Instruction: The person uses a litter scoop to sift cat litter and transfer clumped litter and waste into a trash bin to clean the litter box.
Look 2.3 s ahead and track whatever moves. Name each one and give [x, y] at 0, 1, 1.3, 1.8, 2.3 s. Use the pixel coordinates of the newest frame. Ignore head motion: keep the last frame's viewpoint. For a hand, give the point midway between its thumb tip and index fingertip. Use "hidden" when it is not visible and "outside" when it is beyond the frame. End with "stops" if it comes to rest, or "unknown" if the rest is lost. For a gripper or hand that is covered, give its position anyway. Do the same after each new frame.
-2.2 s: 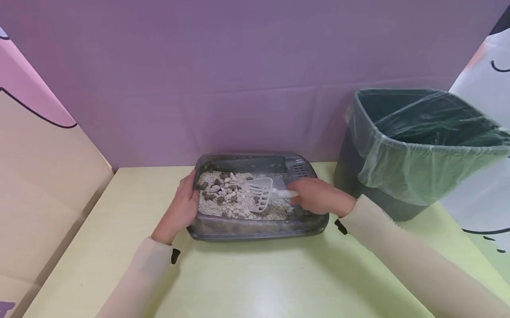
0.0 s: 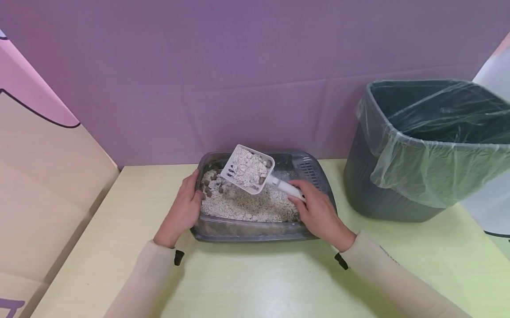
white slotted litter scoop: [263, 176] [257, 185] [264, 185] [265, 176] hidden

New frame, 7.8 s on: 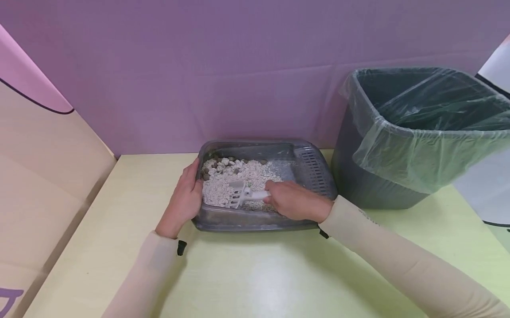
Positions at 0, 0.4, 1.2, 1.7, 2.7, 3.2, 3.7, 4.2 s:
white slotted litter scoop: [245, 195] [250, 184] [258, 166] [262, 161] [255, 172] [258, 172] [261, 171] [263, 168]
right hand: [276, 200] [288, 196] [294, 184] [298, 181] [294, 188] [293, 186] [296, 182] [298, 181]

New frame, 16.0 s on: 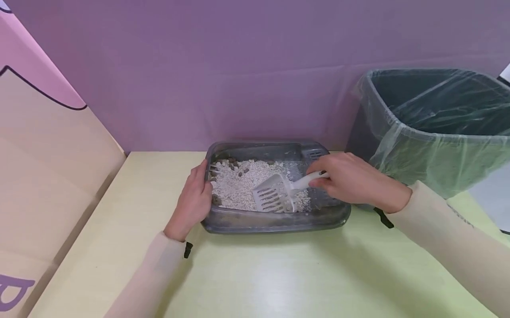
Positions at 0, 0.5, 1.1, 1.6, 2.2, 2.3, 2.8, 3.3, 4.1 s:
white slotted litter scoop: [288, 188] [260, 203] [248, 190] [263, 174] [271, 165] [271, 164] [273, 163] [273, 165] [273, 175]
right hand: [315, 183] [293, 209] [283, 198] [298, 187] [306, 183] [307, 184] [308, 184] [307, 184] [305, 188]

